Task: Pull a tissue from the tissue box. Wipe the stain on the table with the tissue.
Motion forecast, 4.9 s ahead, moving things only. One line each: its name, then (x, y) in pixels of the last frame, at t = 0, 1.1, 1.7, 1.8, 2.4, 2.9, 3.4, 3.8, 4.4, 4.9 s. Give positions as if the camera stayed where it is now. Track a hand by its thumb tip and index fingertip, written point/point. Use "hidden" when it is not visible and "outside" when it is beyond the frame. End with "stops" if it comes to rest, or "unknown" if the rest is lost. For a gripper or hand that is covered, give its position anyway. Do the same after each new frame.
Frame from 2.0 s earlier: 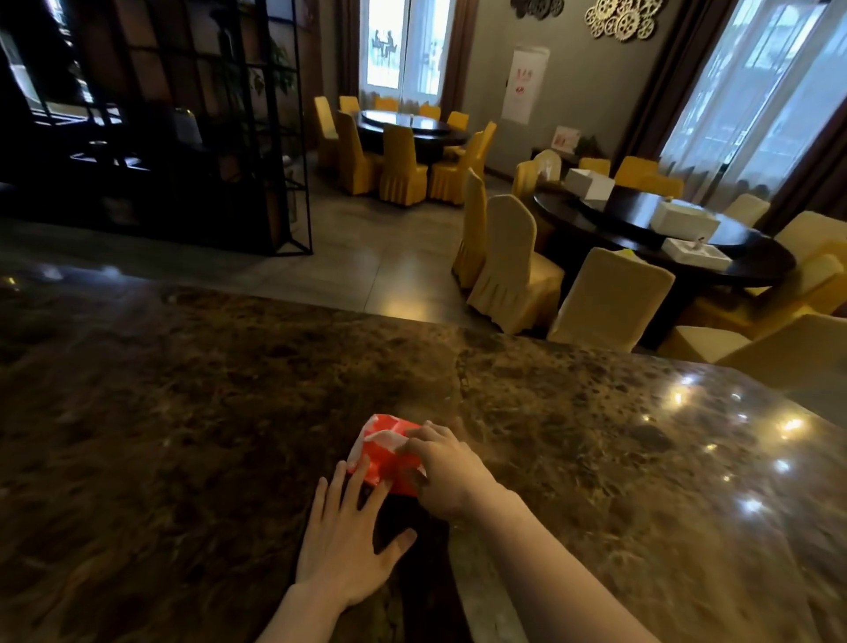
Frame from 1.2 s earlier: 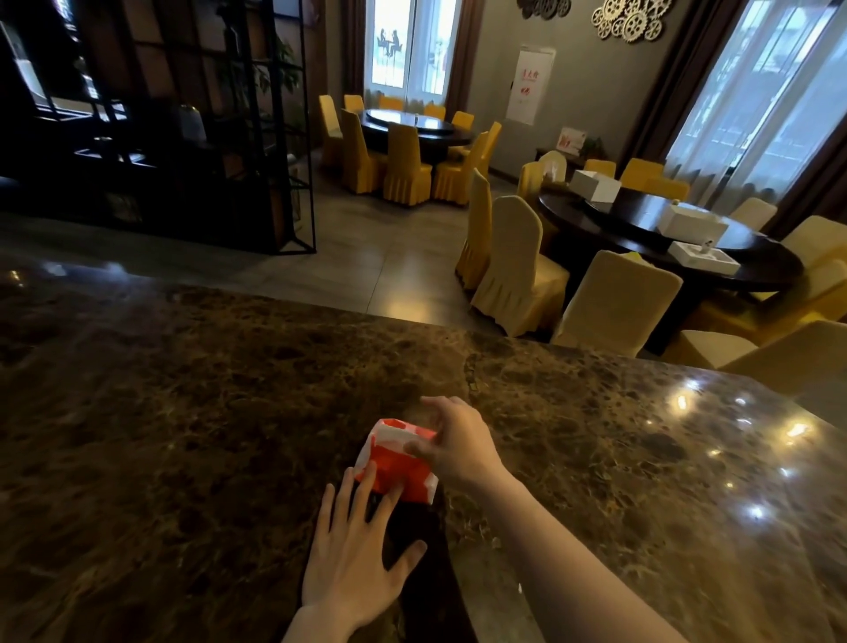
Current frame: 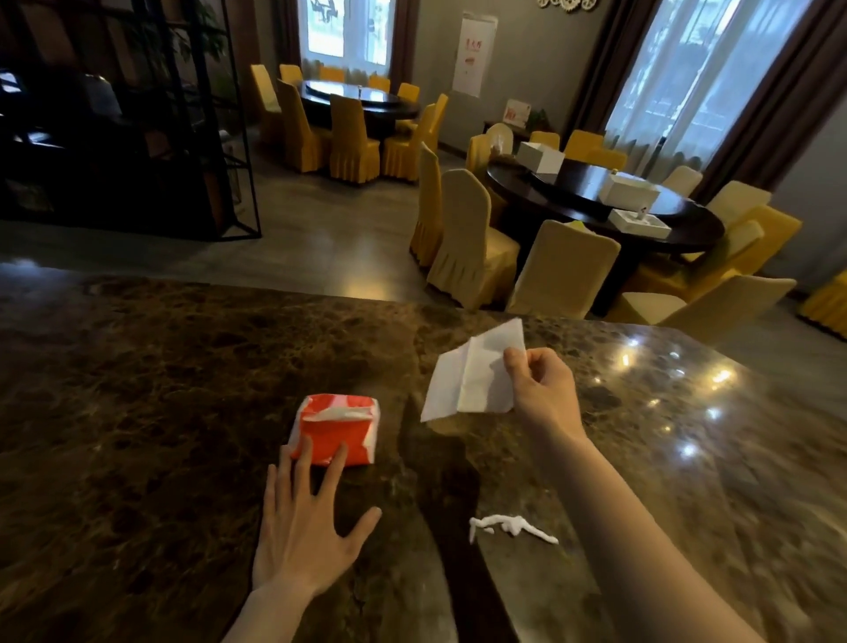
white paper tissue: (474, 374) (506, 536) (529, 520) (471, 526) (505, 504) (581, 503) (565, 510) (557, 498) (587, 496) (577, 489)
left hand: (376, 506)/(333, 437) (448, 597)/(397, 484) stops
right hand: (512, 345)/(508, 362) (472, 546)/(490, 495) (501, 528)/(509, 483) (452, 550)/(451, 495) (527, 531)/(512, 500) (581, 530)/(579, 523) (579, 546)/(579, 519) (565, 531)/(549, 517) (594, 537)/(573, 516) (585, 523)/(567, 509)

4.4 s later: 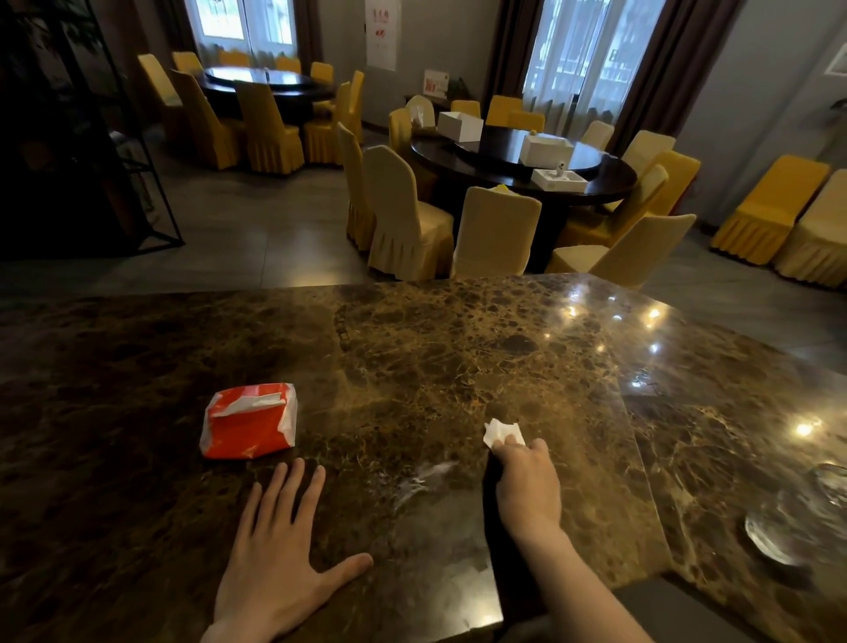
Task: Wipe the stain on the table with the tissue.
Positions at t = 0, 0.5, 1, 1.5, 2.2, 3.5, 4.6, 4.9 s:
white paper tissue: (503, 435) (494, 430) (475, 434) (428, 443) (372, 459) (416, 442) (499, 443) (377, 472)
right hand: (510, 469)/(492, 455) (502, 459)/(486, 451) (487, 452)/(477, 451) (439, 466)/(428, 467) (388, 464)/(371, 443) (418, 468)/(402, 455) (515, 474)/(496, 458) (392, 503)/(369, 481)

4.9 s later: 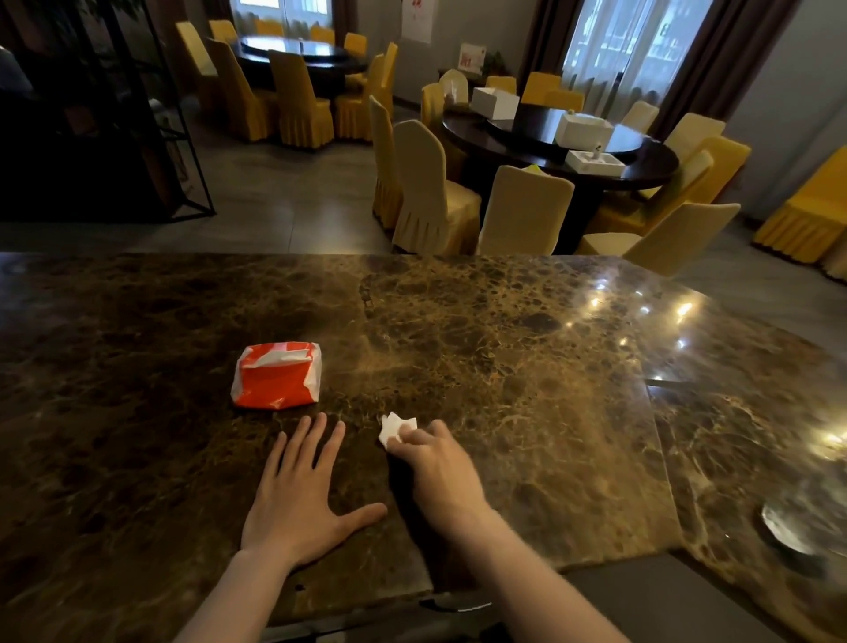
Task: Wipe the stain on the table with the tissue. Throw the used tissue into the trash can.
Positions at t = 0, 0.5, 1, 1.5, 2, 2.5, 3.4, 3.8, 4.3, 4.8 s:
white paper tissue: (396, 430) (400, 411) (405, 389) (407, 384) (490, 393) (393, 436) (499, 422) (474, 478) (408, 500) outside
left hand: (384, 500)/(339, 415) (385, 499)/(339, 414) (387, 499)/(339, 412) (388, 498)/(339, 410) (389, 498)/(338, 409) (388, 498)/(339, 409) (385, 498)/(339, 413) (381, 496)/(340, 416) (316, 503)/(278, 427) (254, 525)/(214, 456)
right hand: (409, 460)/(388, 437) (407, 436)/(392, 419) (413, 412)/(400, 404) (418, 391)/(408, 368) (491, 405)/(481, 407) (398, 453)/(391, 459) (517, 443)/(497, 437) (471, 492)/(472, 461) (411, 526)/(411, 478) outside

